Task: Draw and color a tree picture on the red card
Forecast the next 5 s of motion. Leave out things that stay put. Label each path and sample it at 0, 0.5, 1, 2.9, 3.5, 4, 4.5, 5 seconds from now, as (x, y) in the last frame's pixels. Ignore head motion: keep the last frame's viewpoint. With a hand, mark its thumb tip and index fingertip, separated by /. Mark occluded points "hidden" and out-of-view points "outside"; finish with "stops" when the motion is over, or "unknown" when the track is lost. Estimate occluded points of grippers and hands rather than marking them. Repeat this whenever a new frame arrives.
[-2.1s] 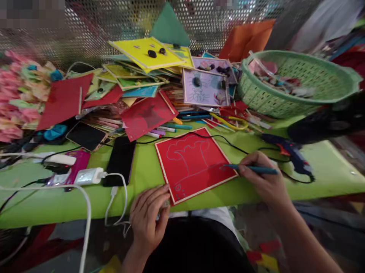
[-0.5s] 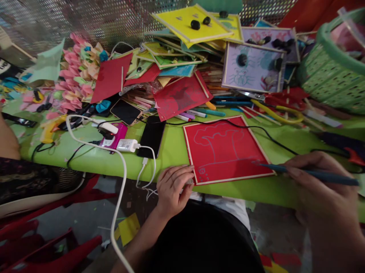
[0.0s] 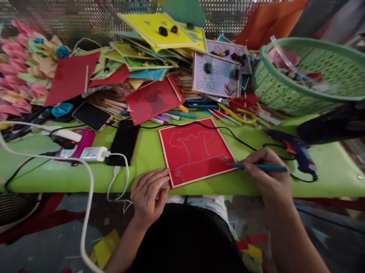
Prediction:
teal marker: (257, 167) (254, 169) (255, 169) (261, 169) (261, 168) (260, 167) (258, 166) (229, 189)
left hand: (164, 184)/(170, 178) (164, 184)/(170, 178) (163, 184)/(170, 179) (163, 185)/(169, 178) (163, 184)/(169, 178) (163, 184)/(169, 178) (176, 184)/(182, 171) (192, 201)/(187, 196)

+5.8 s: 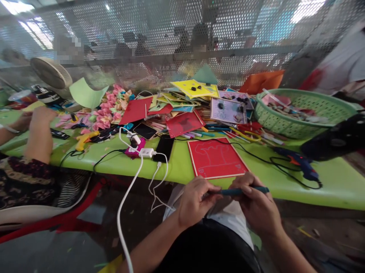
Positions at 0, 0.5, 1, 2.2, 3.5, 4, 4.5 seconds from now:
teal marker: (240, 191) (240, 178) (249, 189) (234, 140) stops
red card with dark picture: (184, 123) (184, 123) (184, 123) (184, 123) (187, 125) (194, 118) (202, 109)
left hand: (225, 198)/(221, 193) (224, 181)/(221, 178) (230, 186)/(229, 185) (187, 149)/(194, 143) (194, 158)/(199, 151) stops
right hand: (241, 183)/(245, 193) (244, 170)/(242, 179) (250, 176)/(251, 188) (237, 153)/(234, 153) (198, 120)/(200, 120) unknown

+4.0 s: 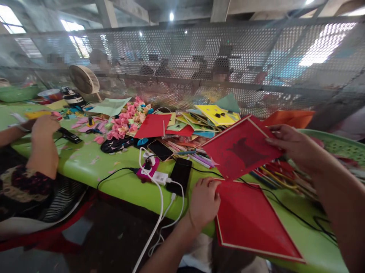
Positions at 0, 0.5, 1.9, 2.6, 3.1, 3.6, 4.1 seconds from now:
red card with dark picture: (216, 144) (229, 137) (219, 103) (223, 113) stops
left hand: (215, 194)/(222, 183) (213, 191)/(220, 182) (217, 195)/(220, 183) (224, 197)/(224, 187) (222, 200)/(223, 194) (227, 201)/(226, 193) (220, 196)/(224, 188)

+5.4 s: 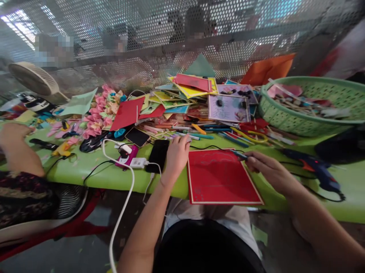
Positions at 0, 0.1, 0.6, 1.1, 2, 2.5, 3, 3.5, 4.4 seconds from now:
red card with tree drawing: (221, 177) (221, 177) (221, 177) (225, 179) (230, 174) (227, 173) stops
teal marker: (244, 157) (243, 157) (242, 156) (250, 152) (260, 153) (271, 170) (248, 171) (244, 171) (240, 170)
left hand: (186, 144)/(189, 138) (187, 145)/(189, 135) (190, 150)/(191, 148) (192, 148)/(194, 148) (200, 145)/(214, 152) (197, 146)/(213, 149) (196, 147)/(213, 148) (195, 147)/(213, 149) (194, 145)/(212, 148)
right hand: (247, 157)/(244, 165) (246, 157)/(242, 165) (243, 159)/(245, 167) (250, 156)/(247, 156) (257, 158)/(257, 157) (265, 176)/(264, 172) (245, 174)/(240, 169) (242, 174)/(236, 170) (239, 174)/(235, 169)

